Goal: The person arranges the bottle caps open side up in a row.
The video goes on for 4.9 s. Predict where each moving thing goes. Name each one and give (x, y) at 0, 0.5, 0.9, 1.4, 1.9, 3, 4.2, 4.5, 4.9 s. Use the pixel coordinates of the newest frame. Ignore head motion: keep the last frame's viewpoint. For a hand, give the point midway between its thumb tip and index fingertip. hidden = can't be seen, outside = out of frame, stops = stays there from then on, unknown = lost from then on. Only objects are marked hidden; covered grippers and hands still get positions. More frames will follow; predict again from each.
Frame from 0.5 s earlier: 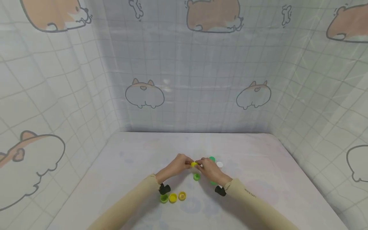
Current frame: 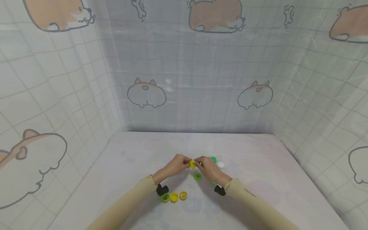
yellow bottle cap: (193, 164) (193, 165) (192, 165) (191, 168) (191, 173) (193, 188) (191, 191) stops
left hand: (187, 164) (188, 167) (186, 169) (185, 171) (185, 177) (188, 193) (185, 195) stops
right hand: (188, 164) (189, 163) (187, 168) (186, 170) (187, 176) (189, 191) (186, 195) stops

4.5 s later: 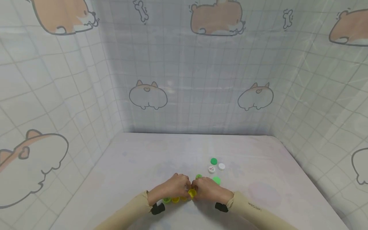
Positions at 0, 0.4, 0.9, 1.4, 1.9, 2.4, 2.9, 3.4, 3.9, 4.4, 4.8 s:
left hand: (186, 197) (186, 198) (186, 200) (187, 190) (190, 178) (193, 174) (196, 175) (195, 180) stops
right hand: (187, 196) (186, 198) (186, 200) (190, 189) (197, 177) (200, 175) (198, 176) (197, 180) (194, 181) stops

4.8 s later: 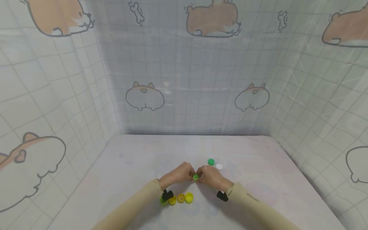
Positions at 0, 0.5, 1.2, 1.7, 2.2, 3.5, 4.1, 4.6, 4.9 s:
green bottle cap: (195, 177) (195, 173) (194, 169) (194, 168) (193, 167) (193, 169) (197, 181) (198, 190) (197, 192)
left hand: (190, 181) (190, 178) (189, 171) (189, 168) (189, 171) (189, 174) (193, 186) (194, 195) (193, 198)
right hand: (192, 181) (191, 177) (190, 171) (189, 167) (189, 167) (189, 173) (194, 185) (195, 194) (194, 196)

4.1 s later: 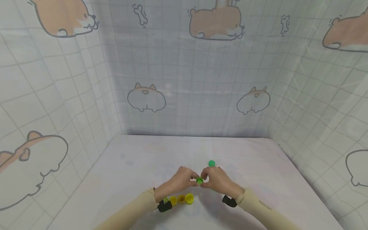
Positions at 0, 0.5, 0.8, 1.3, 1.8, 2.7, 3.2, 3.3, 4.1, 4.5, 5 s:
green bottle cap: (200, 181) (200, 190) (199, 192) (199, 193) (199, 194) stops
left hand: (195, 185) (197, 195) (195, 197) (195, 198) (194, 200) (195, 202) (196, 193) (195, 190) (203, 178) (207, 176) (208, 177)
right hand: (196, 185) (197, 193) (196, 195) (196, 196) (196, 198) (193, 199) (201, 191) (205, 187) (214, 179) stops

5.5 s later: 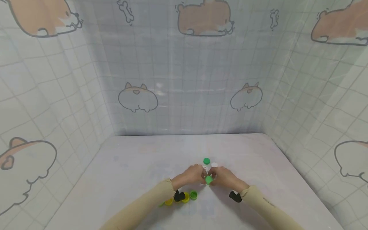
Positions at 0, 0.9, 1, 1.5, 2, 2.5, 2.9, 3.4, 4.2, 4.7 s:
light mint-green bottle cap: (209, 180) (208, 179) (207, 179) (205, 177) (201, 175) (199, 173) (199, 171) (197, 172) (199, 176) (201, 174)
left hand: (202, 183) (202, 183) (201, 183) (199, 181) (197, 179) (194, 174) (194, 174) (193, 176) (193, 180) (196, 179)
right hand: (205, 182) (203, 183) (203, 183) (200, 181) (197, 178) (195, 174) (196, 170) (193, 175) (194, 180) (197, 180)

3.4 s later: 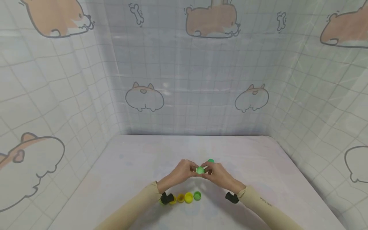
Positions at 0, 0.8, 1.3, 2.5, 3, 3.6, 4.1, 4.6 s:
light mint-green bottle cap: (200, 171) (201, 175) (204, 173) (208, 187) stops
left hand: (195, 175) (196, 179) (199, 178) (203, 192) (202, 193) (203, 194) (202, 184) (199, 179)
right hand: (196, 173) (196, 179) (199, 179) (205, 192) (203, 193) (203, 194) (204, 184) (206, 177)

